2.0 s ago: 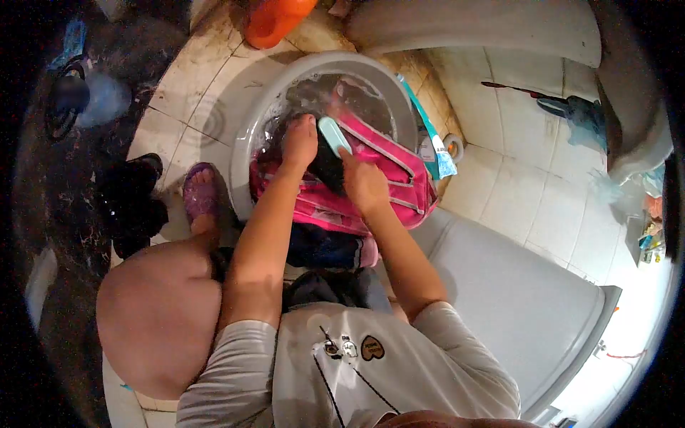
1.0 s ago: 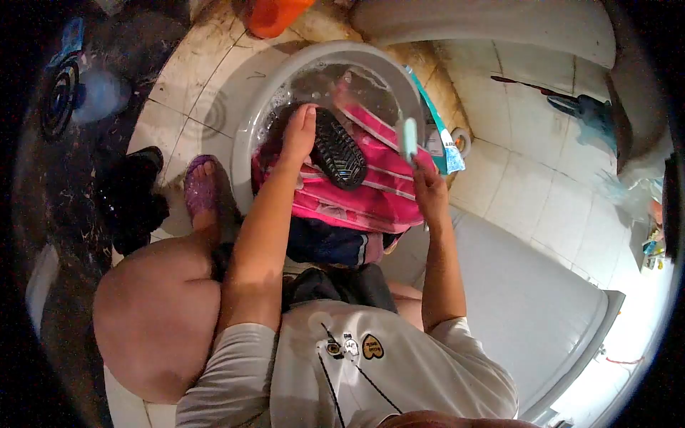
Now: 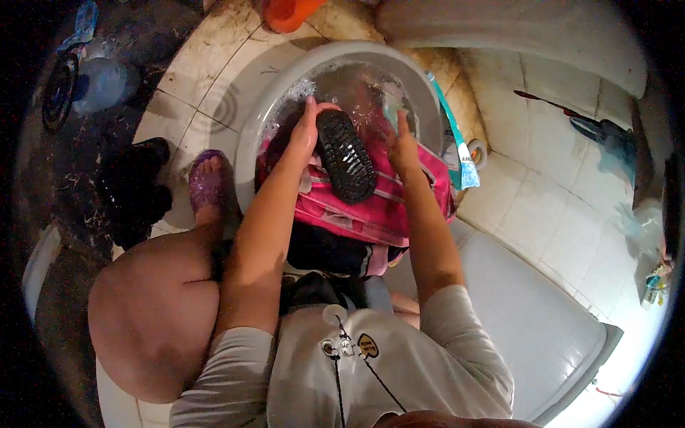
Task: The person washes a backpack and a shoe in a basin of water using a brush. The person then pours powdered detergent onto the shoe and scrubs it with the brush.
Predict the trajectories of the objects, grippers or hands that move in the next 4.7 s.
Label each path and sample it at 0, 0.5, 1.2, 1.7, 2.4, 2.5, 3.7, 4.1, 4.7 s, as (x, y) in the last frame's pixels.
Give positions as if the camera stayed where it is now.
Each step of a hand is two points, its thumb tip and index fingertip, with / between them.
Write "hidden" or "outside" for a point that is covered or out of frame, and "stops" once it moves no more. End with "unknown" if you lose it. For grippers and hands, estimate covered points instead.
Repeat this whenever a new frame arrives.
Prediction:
black shoe: (346, 155) (332, 154) (357, 158) (347, 155) (357, 155) (332, 149) (343, 166) stops
light blue scrub brush: (394, 107) (339, 94) (342, 162) (375, 115) (340, 139) (344, 103) (355, 154) (360, 156) (352, 141)
left hand: (311, 94)/(338, 110) (309, 96)/(324, 107) (310, 98)/(332, 113) (332, 106)/(336, 107) (321, 97)/(339, 112) (315, 96)/(334, 111) (326, 102)/(338, 113) (314, 94)/(341, 117) (312, 95)/(337, 115)
right hand: (389, 130)/(392, 112) (344, 131)/(346, 113) (355, 202)/(354, 176) (373, 124)/(375, 112) (352, 173)/(351, 154) (349, 141)/(351, 121) (377, 185)/(371, 166) (378, 191)/(368, 167) (377, 178)/(364, 154)

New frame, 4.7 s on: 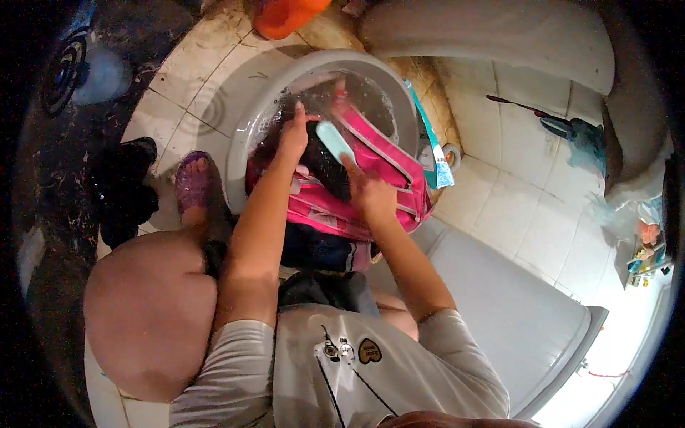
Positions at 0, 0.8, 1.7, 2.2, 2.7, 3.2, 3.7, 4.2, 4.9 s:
black shoe: (324, 163) (331, 159) (318, 153) (331, 137) (332, 118) (315, 98) (328, 110) (370, 181) (343, 174)
light blue scrub brush: (335, 142) (348, 101) (332, 122) (371, 132) (368, 106) (373, 122) (377, 137) (424, 181) (409, 220)
left hand: (298, 99)/(319, 119) (292, 100)/(321, 121) (288, 98)/(315, 117) (286, 94)/(309, 104) (325, 118)/(319, 93) (304, 102)/(305, 77) (322, 125)/(326, 85) (387, 179)/(360, 156) (338, 206)/(322, 157)
right hand: (358, 177)/(346, 155) (348, 122)/(348, 109) (346, 151)/(344, 137) (366, 146)/(367, 142) (341, 113)/(351, 113) (339, 106)/(338, 110) (346, 139)/(371, 123) (398, 175)/(412, 165) (397, 238)/(396, 218)

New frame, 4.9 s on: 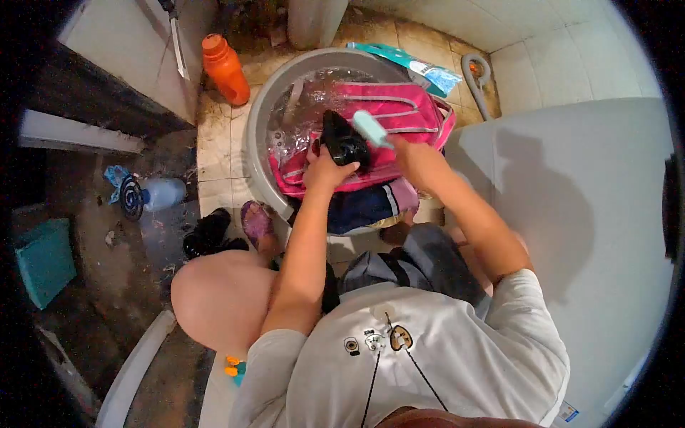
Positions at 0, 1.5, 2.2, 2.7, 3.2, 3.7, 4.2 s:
black shoe: (342, 141) (333, 134) (346, 137) (325, 94) (348, 57) (373, 20) (328, 51)
light blue scrub brush: (374, 131) (339, 147) (380, 136) (326, 151) stops
turquoise detergent bag: (412, 66) (412, 66) (412, 66) (412, 66) (410, 61) (397, 64) (422, 62)
left hand: (354, 166)/(321, 142) (347, 165)/(321, 150) (338, 130)/(320, 136) (335, 119)/(302, 94) (349, 89)/(327, 45) (370, 48)/(347, 3) (302, 51)/(327, 45)
right hand: (402, 155)/(393, 140) (357, 155)/(353, 149) (393, 152)/(392, 138) (392, 164)/(388, 144) (449, 78)/(451, 78) (437, 67)/(436, 79) (467, 67)/(462, 65)

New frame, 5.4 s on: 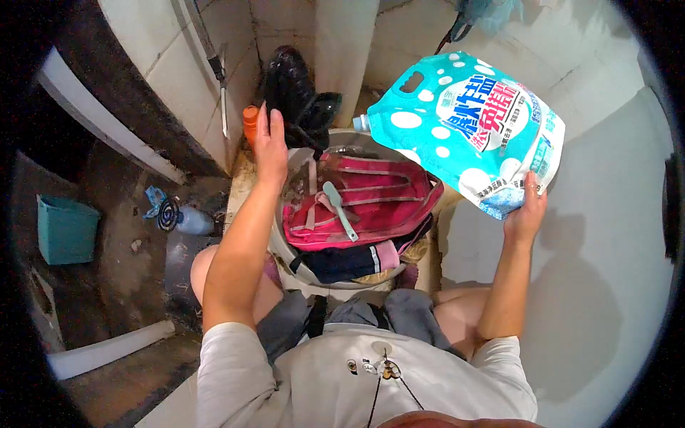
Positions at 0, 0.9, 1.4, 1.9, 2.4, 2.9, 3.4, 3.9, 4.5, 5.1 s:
black shoe: (296, 100) (342, 149) (343, 153) (338, 153) (337, 152) (337, 154) (341, 153) (336, 146) (330, 148) (297, 153)
turquoise detergent bag: (471, 128) (482, 144) (483, 145) (482, 144) (482, 146) (484, 148) (488, 149) (483, 146) (448, 158) (439, 135)
left hand: (276, 109)/(271, 96) (324, 142)/(341, 145) (324, 147)/(343, 150) (324, 147)/(344, 148) (320, 148)/(340, 148) (319, 148)/(339, 148) (326, 147)/(346, 148) (324, 145)/(341, 142) (304, 145)/(327, 139) (271, 150)/(296, 149)
right hand: (530, 171)/(526, 161) (529, 206)/(529, 199) (524, 221)/(526, 212) (512, 226)/(517, 219) (508, 234)/(516, 223) (504, 239)/(511, 229) (506, 241)/(513, 234) (500, 243)/(504, 234) (495, 196)/(489, 187) (473, 164)/(467, 159)

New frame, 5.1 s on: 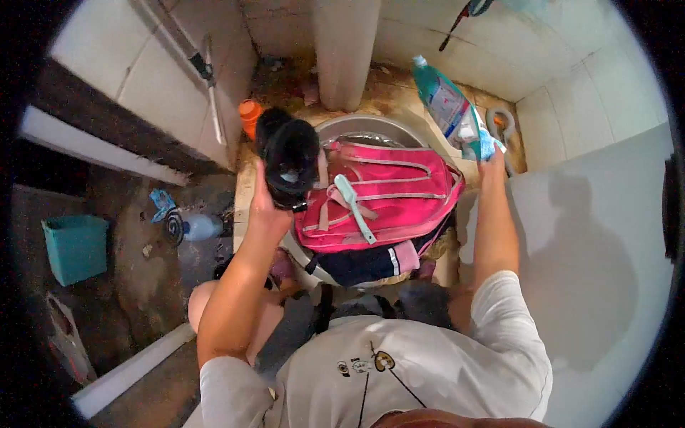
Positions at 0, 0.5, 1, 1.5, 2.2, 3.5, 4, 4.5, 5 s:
black shoe: (287, 157) (272, 157) (272, 161) (291, 170) (337, 162) (352, 167) (361, 175) (356, 165) (354, 167)
light blue scrub brush: (352, 204) (352, 204) (350, 202) (330, 172) (373, 190) (382, 187) stops
turquoise detergent bag: (452, 110) (438, 129) (442, 122) stops
left hand: (255, 159)/(285, 152) (256, 161)/(281, 154) (250, 165)/(279, 160) (263, 164)/(293, 157) (313, 154)/(339, 155) (329, 155)/(358, 162) (340, 164)/(368, 170) (338, 157)/(364, 160) (339, 157)/(367, 161)
right hand: (494, 139)/(486, 134) (479, 147)/(468, 147) (354, 212)/(365, 198) (409, 185)/(403, 160) (391, 199)/(382, 192) (399, 197)/(389, 190) (401, 192)/(392, 183) (402, 195)/(390, 181) (406, 201)/(396, 189)

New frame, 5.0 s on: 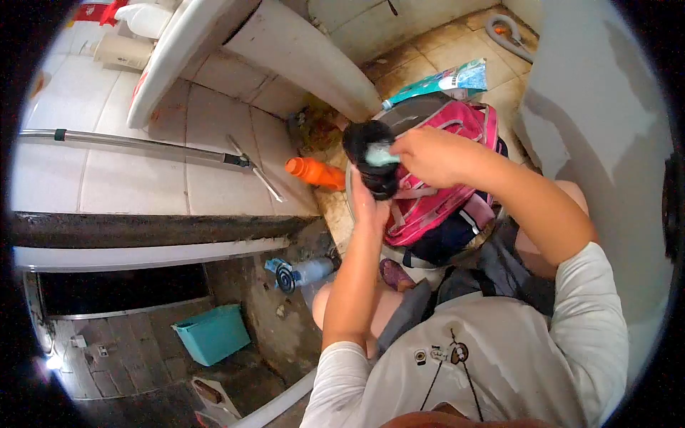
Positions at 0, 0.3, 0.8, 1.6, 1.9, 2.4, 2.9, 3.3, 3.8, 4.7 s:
black shoe: (371, 159) (371, 158) (383, 162) (369, 160) (366, 159) (374, 160) (379, 167) (369, 177) (395, 195) (384, 191)
light blue scrub brush: (382, 156) (382, 153) (388, 152) (378, 156) (375, 154) (383, 153) (387, 160) (396, 160) (413, 168) (411, 170)
left hand: (354, 159)/(379, 150) (353, 160)/(380, 150) (366, 161)/(386, 152) (352, 162)/(376, 153) (349, 161)/(372, 151) (353, 162)/(377, 154) (349, 158)/(378, 150) (341, 168)/(368, 163) (371, 179)/(398, 182) (359, 179)/(389, 176)
right hand: (405, 155)/(400, 153) (404, 154)/(397, 153) (403, 147)/(397, 147) (402, 156)/(397, 155) (397, 157)/(394, 155) (401, 153)/(395, 151) (394, 154)/(393, 152) (426, 148)/(439, 141) (425, 161)/(439, 138) (427, 159)/(446, 139)

